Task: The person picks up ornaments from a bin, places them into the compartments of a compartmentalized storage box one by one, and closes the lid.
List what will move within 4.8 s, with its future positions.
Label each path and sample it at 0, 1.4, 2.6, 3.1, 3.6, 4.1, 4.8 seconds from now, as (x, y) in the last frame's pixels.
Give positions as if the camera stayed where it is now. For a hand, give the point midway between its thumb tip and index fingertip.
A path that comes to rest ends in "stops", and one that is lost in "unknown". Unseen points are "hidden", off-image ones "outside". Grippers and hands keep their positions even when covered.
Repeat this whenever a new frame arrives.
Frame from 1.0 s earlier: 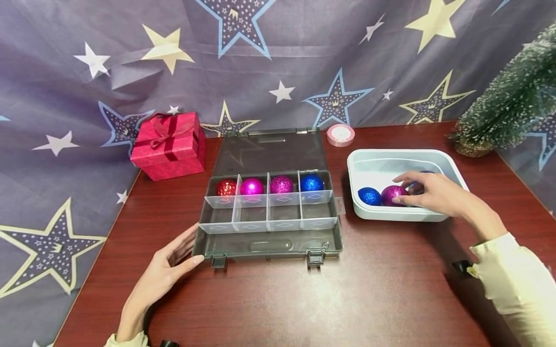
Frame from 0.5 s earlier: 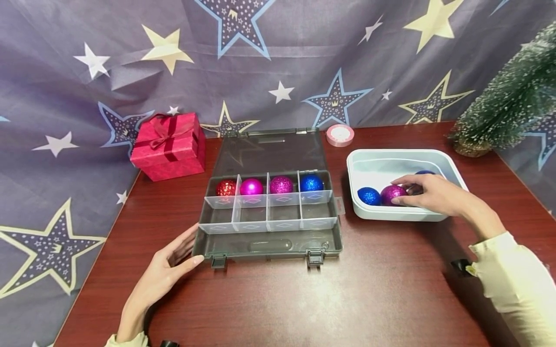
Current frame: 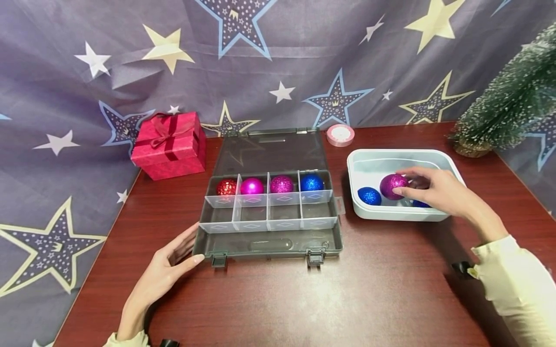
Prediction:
magenta glitter ball ornament: (394, 187) (357, 175) (322, 189) (316, 195) (320, 208) stops
right hand: (390, 183) (354, 171) (319, 185) (314, 191) (317, 189) (338, 179) (367, 185)

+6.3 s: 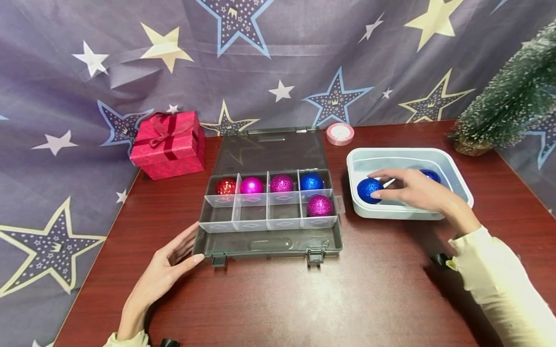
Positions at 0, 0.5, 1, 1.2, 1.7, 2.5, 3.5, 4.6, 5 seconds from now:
blue glitter ball ornament: (370, 190) (374, 179) (371, 173) (365, 172) (347, 176) (318, 181) (296, 187) (287, 210) (287, 210)
right hand: (364, 186) (370, 176) (369, 170) (364, 169) (346, 171) (316, 176) (293, 183) (306, 181) (342, 174)

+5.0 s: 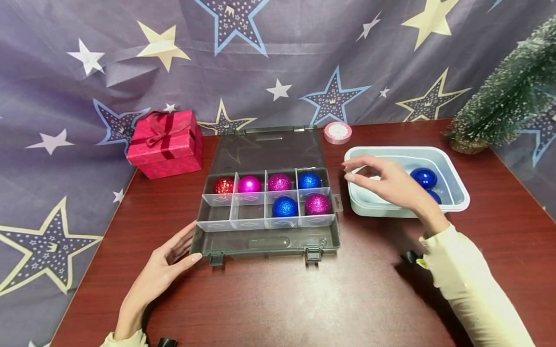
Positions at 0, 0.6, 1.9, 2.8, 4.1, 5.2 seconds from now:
glossy dark blue ball ornament: (423, 179) (423, 179) (418, 177) (389, 179) (346, 172) (287, 184)
right hand: (340, 172) (398, 167) (411, 170) (382, 175) (343, 170) (284, 183)

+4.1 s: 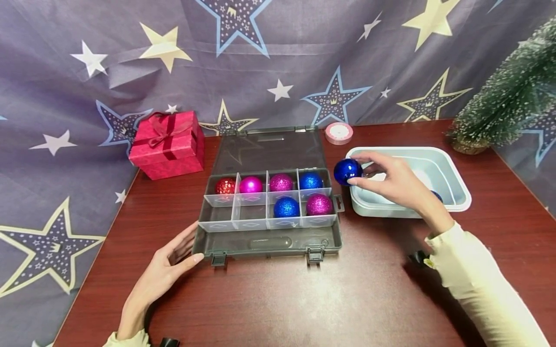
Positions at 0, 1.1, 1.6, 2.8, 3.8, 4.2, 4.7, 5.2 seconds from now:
glossy dark blue ball ornament: (347, 173) (289, 184) (273, 190) (256, 197) (252, 210) stops
right hand: (345, 171) (286, 184) (269, 188) (251, 195) (310, 182) (369, 178) (408, 180) (415, 181)

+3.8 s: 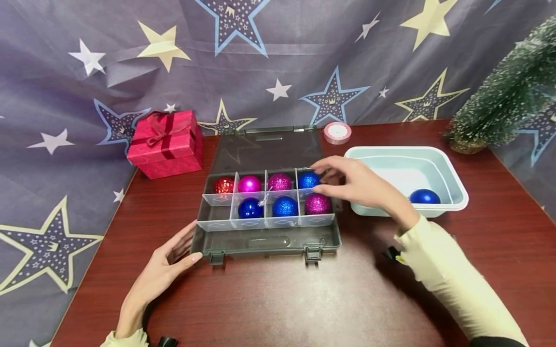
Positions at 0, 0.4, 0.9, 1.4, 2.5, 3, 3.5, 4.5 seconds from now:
satin blue ball ornament: (424, 199) (424, 199) (424, 199) (424, 196) (399, 192) (393, 190) (384, 178) (351, 168)
right hand: (308, 181) (367, 177) (406, 180) (412, 181) (390, 188) (384, 185) (379, 173) (349, 165)

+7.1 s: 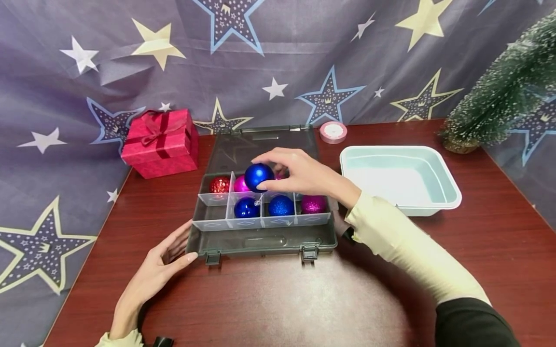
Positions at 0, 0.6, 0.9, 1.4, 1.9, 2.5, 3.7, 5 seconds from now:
satin blue ball ornament: (259, 177) (240, 184) (230, 185) (218, 192) (207, 206) (212, 212) stops
left hand: (189, 236) (190, 236) (189, 236) (190, 236) (190, 236) (190, 236) (182, 156) (195, 143)
right hand: (252, 177) (230, 182) (220, 185) (207, 191) (205, 194) (235, 178) (308, 127) (305, 126)

